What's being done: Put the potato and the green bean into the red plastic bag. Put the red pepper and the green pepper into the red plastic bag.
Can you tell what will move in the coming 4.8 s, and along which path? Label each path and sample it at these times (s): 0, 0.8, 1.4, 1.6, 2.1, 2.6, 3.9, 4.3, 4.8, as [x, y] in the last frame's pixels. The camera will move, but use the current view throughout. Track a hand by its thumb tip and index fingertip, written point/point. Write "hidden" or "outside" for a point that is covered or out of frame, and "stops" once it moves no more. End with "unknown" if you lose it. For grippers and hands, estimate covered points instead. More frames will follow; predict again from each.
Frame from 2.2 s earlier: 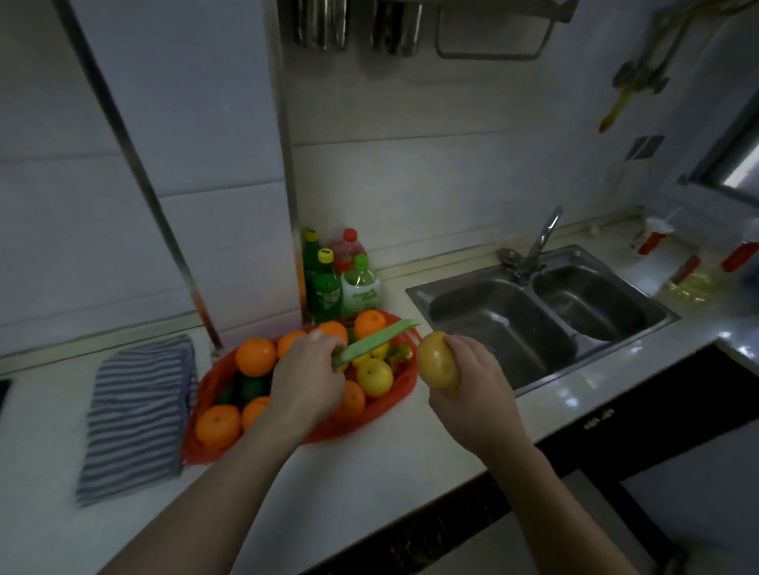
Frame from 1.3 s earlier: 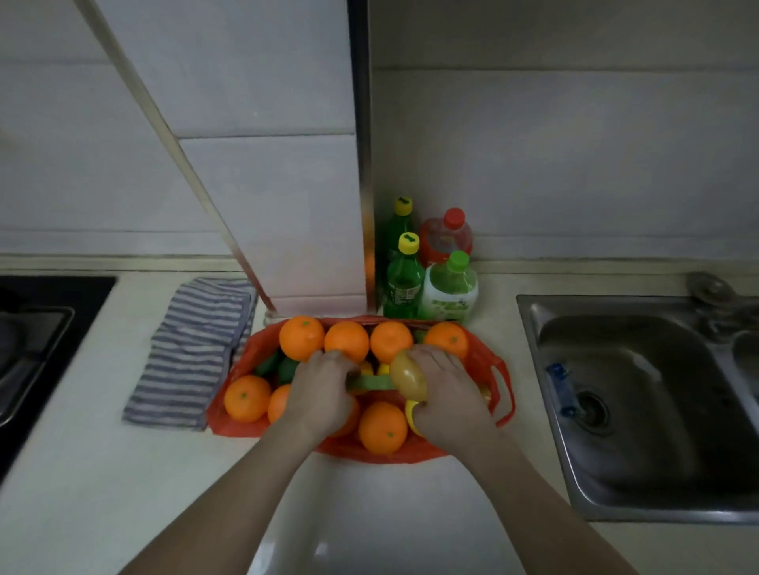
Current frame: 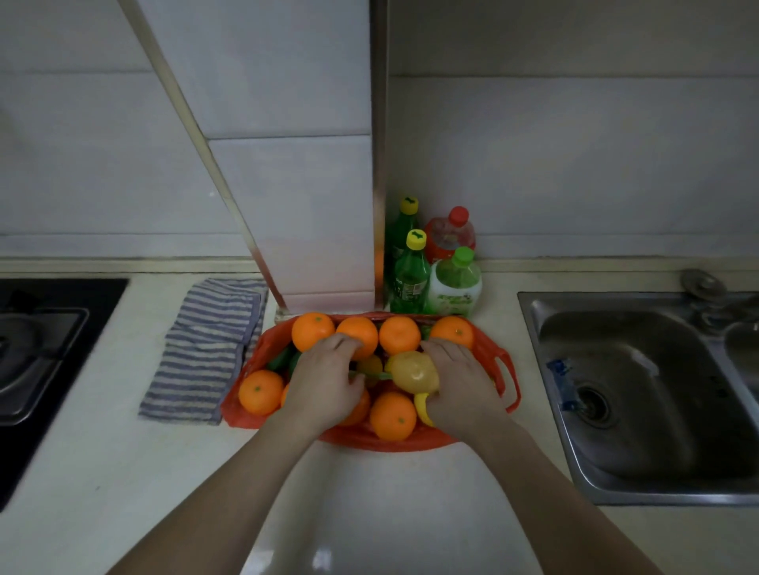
long green bean: [375, 376] hidden hidden [341, 387] [341, 387] hidden hidden hidden hidden
left hand: [363, 376]/[362, 343] [335, 349]/[339, 304] [393, 473]/[421, 401] outside/[533, 533] unknown
right hand: [435, 393]/[423, 341] [405, 371]/[430, 326] outside/[550, 525] outside unknown

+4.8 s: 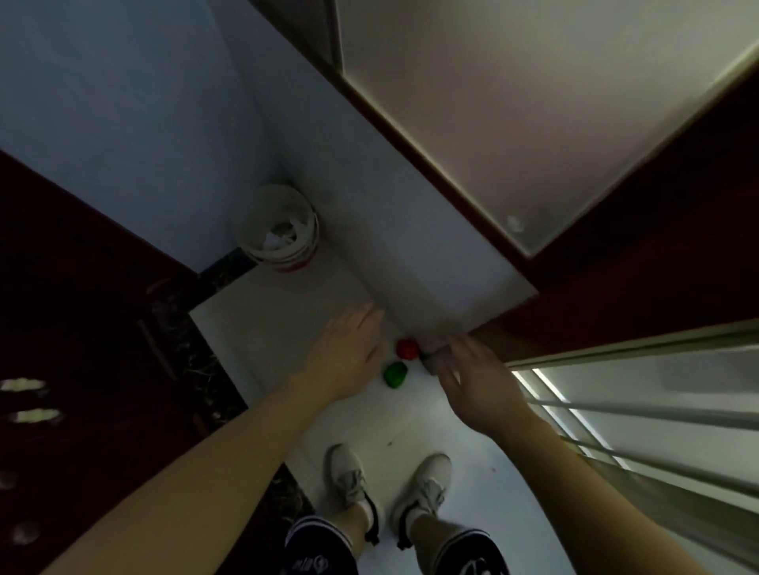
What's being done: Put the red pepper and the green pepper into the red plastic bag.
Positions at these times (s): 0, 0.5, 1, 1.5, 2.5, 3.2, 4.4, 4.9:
red bell pepper: [407, 349] [407, 349] [407, 349] [407, 351] [401, 340] [390, 320] [111, 234] outside
green bell pepper: [395, 375] [395, 375] [395, 375] [394, 376] [391, 376] [392, 374] [275, 280] [114, 358]
left hand: [381, 341]/[376, 301] [393, 350]/[392, 328] [397, 354]/[399, 336] [403, 360]/[404, 337] [398, 352]/[397, 329] [394, 341]/[382, 305] [148, 287]/[45, 195] outside
right hand: [440, 363]/[443, 341] [410, 378]/[415, 360] [400, 378]/[406, 362] [389, 388]/[403, 364] [389, 391]/[402, 363] [390, 399]/[409, 354] [279, 360]/[308, 208] [173, 463]/[113, 236]

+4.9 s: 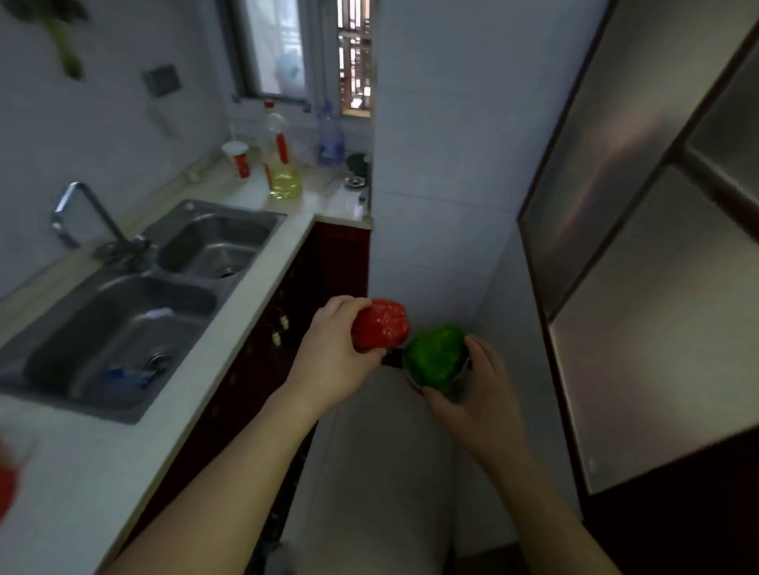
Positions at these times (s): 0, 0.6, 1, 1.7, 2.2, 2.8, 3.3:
red bell pepper: [379, 326] [57, 439] outside outside outside outside outside
green bell pepper: [435, 357] [188, 416] outside outside outside outside outside
left hand: [384, 350]/[373, 302] [95, 461]/[48, 404] outside outside outside outside outside
right hand: [424, 389]/[461, 336] [174, 469]/[207, 373] outside outside outside outside outside

